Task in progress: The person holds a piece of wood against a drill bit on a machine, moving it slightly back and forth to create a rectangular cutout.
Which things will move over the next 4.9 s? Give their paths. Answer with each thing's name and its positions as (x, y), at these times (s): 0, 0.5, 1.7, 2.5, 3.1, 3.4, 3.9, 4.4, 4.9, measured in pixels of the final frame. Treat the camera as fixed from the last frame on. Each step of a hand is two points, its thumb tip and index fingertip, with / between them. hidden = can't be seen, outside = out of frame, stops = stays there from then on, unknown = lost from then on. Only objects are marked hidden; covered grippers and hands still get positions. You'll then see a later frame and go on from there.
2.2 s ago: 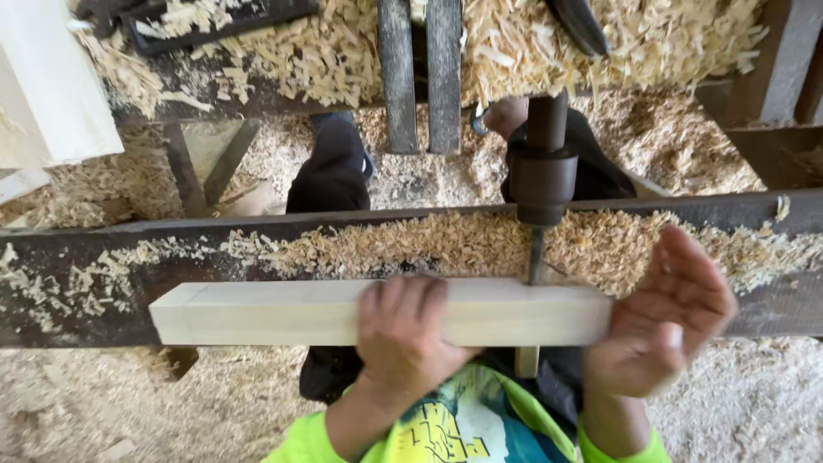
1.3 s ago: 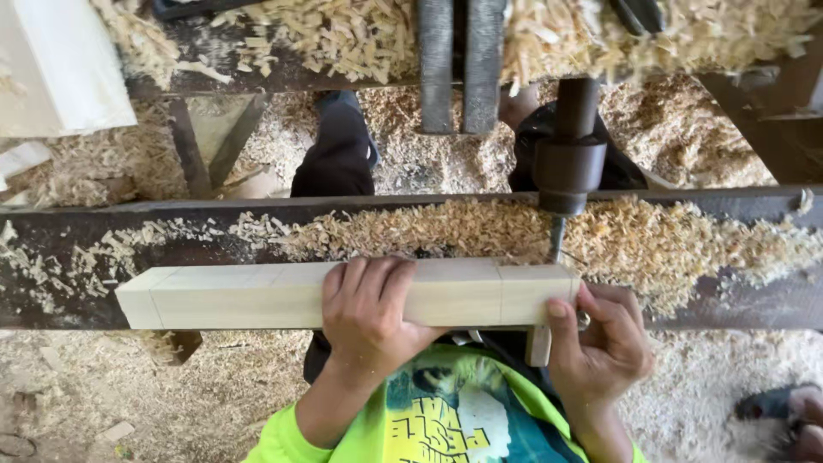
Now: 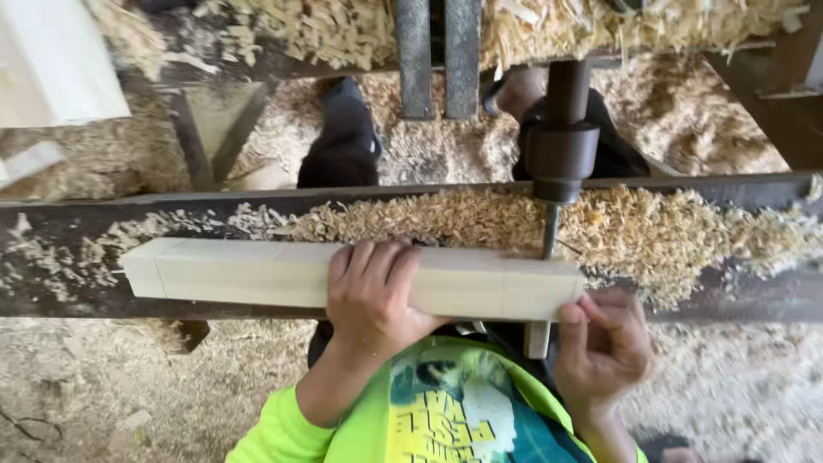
pale rectangular wooden beam: (352, 279) (352, 343) (617, 301) (614, 278) (613, 274) (607, 255) (603, 291) (591, 285) (595, 285)
left hand: (471, 296)/(414, 260) (435, 349)/(424, 328) (436, 355)/(437, 298) (405, 302)/(430, 284) (406, 291)/(431, 276) (405, 271)/(431, 254) (381, 335)/(415, 300) (360, 328)/(400, 289) (375, 315)/(402, 290)
right hand: (587, 313)/(593, 318) (515, 380)/(559, 350) (619, 318)/(649, 277) (618, 301)/(633, 269) (622, 303)/(636, 266) (617, 292)/(639, 261) (617, 310)/(647, 267) (620, 305)/(654, 270) (623, 302)/(654, 272)

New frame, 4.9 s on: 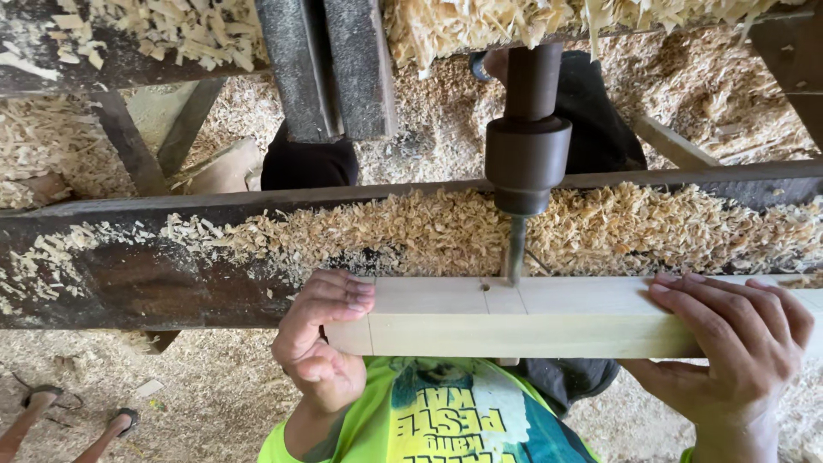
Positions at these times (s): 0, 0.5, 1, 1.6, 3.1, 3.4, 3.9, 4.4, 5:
pale rectangular wooden beam: (581, 318) (580, 314) (583, 300) (593, 329) (590, 327) (591, 352) (580, 306) (591, 350) (596, 352)
left hand: (319, 349)/(360, 309) (302, 359)/(358, 304) (288, 353)/(354, 289) (321, 390)/(372, 322) (312, 361)/(368, 305) (301, 368)/(362, 307) (306, 383)/(359, 317) (319, 378)/(367, 321) (326, 384)/(372, 324)
right hand: (616, 328)/(657, 299) (613, 324)/(659, 288) (622, 309)/(668, 277) (624, 330)/(667, 299) (622, 325)/(669, 288) (619, 321)/(663, 291) (627, 327)/(668, 293) (635, 333)/(670, 300) (631, 343)/(675, 314)

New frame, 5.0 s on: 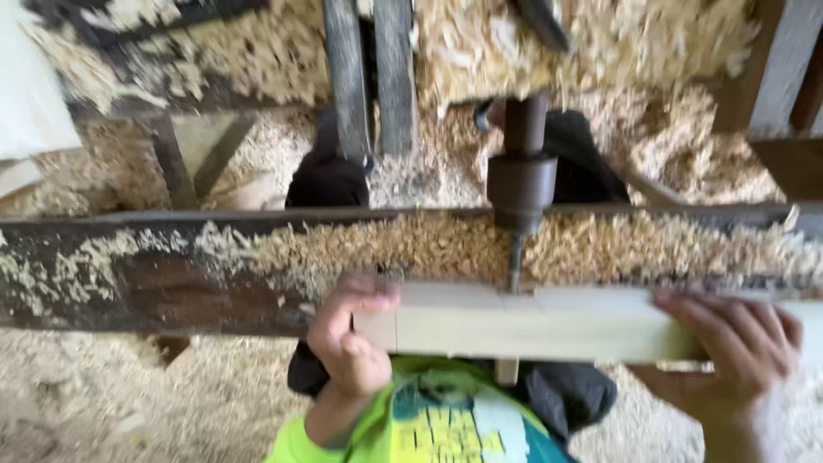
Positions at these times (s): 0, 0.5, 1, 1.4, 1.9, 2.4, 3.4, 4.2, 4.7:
pale rectangular wooden beam: (592, 324) (604, 289) (602, 294) (586, 278) (597, 294) (608, 258) (597, 290) (584, 301) (607, 300)
left hand: (345, 340)/(385, 297) (352, 332)/(393, 291) (333, 295)/(381, 258) (326, 298)/(373, 266) (338, 316)/(377, 283) (342, 292)/(383, 250) (319, 309)/(364, 267) (308, 298)/(355, 259) (332, 307)/(375, 265)
right hand: (627, 327)/(666, 297) (648, 313)/(688, 277) (641, 293)/(684, 260) (631, 302)/(675, 272) (630, 299)/(672, 267) (648, 283)/(691, 251) (626, 286)/(665, 253) (616, 298)/(664, 264) (630, 291)/(673, 266)

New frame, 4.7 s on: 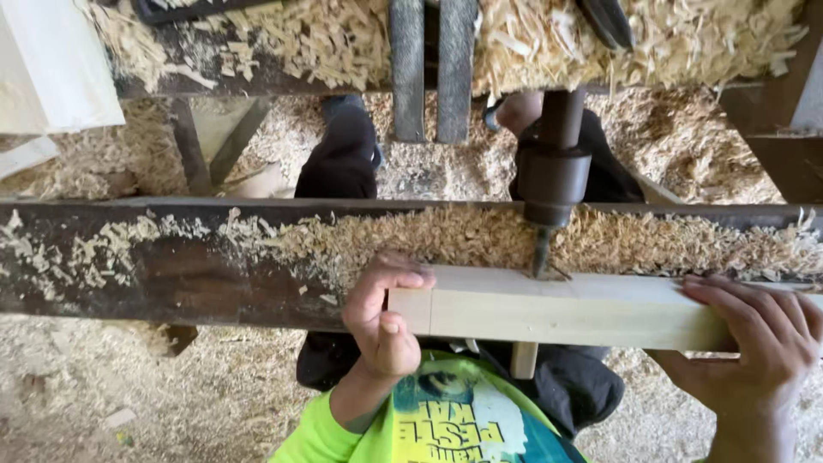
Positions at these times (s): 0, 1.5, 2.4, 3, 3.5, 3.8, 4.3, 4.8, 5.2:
pale rectangular wooden beam: (624, 311) (620, 269) (693, 405) (791, 366) (639, 404) (638, 349) (644, 311) (647, 303) (653, 301)
left hand: (375, 310)/(407, 274) (358, 281)/(388, 252) outside/(498, 459) outside (438, 419)/(450, 397) (464, 385)/(470, 338) (484, 341)/(479, 280) (490, 340)/(484, 282) (486, 335)/(482, 274)
right hand: (637, 306)/(677, 283) (639, 296)/(675, 271) (615, 444)/(590, 383) outside (704, 401)/(708, 344) (659, 363)/(686, 305) (610, 326)/(641, 298) stops

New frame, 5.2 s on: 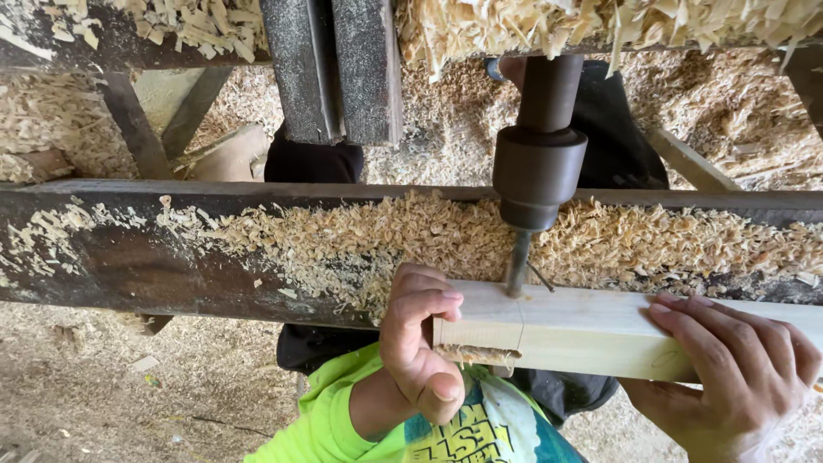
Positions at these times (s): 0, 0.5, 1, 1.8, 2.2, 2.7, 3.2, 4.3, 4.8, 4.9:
pale rectangular wooden beam: (671, 337) (678, 335) (680, 330) (687, 390) (714, 388) (722, 358) (726, 352) (762, 350) (714, 359) (712, 364)
left hand: (449, 386)/(455, 298) (448, 370)/(459, 278) (455, 361)/(459, 272) (463, 451)/(442, 315) outside/(482, 312) (525, 447)/(506, 290) (523, 441)/(503, 283) (547, 432)/(516, 264) outside/(487, 330) outside/(485, 325)
right hand: (622, 342)/(660, 314) (614, 339)/(667, 302) (624, 320)/(667, 293) (636, 355)/(674, 331) (605, 367)/(636, 328) (609, 357)/(641, 308) (614, 353)/(646, 303) (621, 334)/(661, 293) (603, 355)/(633, 312) (603, 351)/(634, 309)

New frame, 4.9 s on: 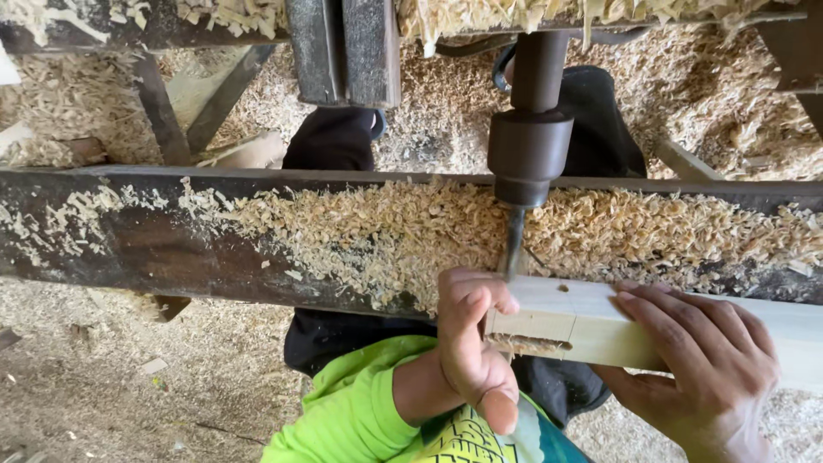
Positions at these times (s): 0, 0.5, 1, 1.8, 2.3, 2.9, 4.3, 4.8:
pale rectangular wooden beam: (707, 334) (723, 311) (734, 309) (693, 322) (700, 305) (691, 346) (682, 332) (667, 316)
left hand: (498, 438)/(477, 288) (509, 421)/(493, 267) (515, 395)/(504, 241) (480, 418)/(476, 271) (489, 402)/(483, 249) (465, 409)/(470, 281) (454, 400)/(460, 282) (451, 393)/(450, 264)
right hand: (602, 333)/(632, 289) (602, 320)/(636, 278) (606, 314)/(643, 272) (575, 331)/(611, 282) (585, 313)/(623, 267) (570, 333)/(603, 288) (571, 343)/(604, 293) (603, 340)/(646, 293)

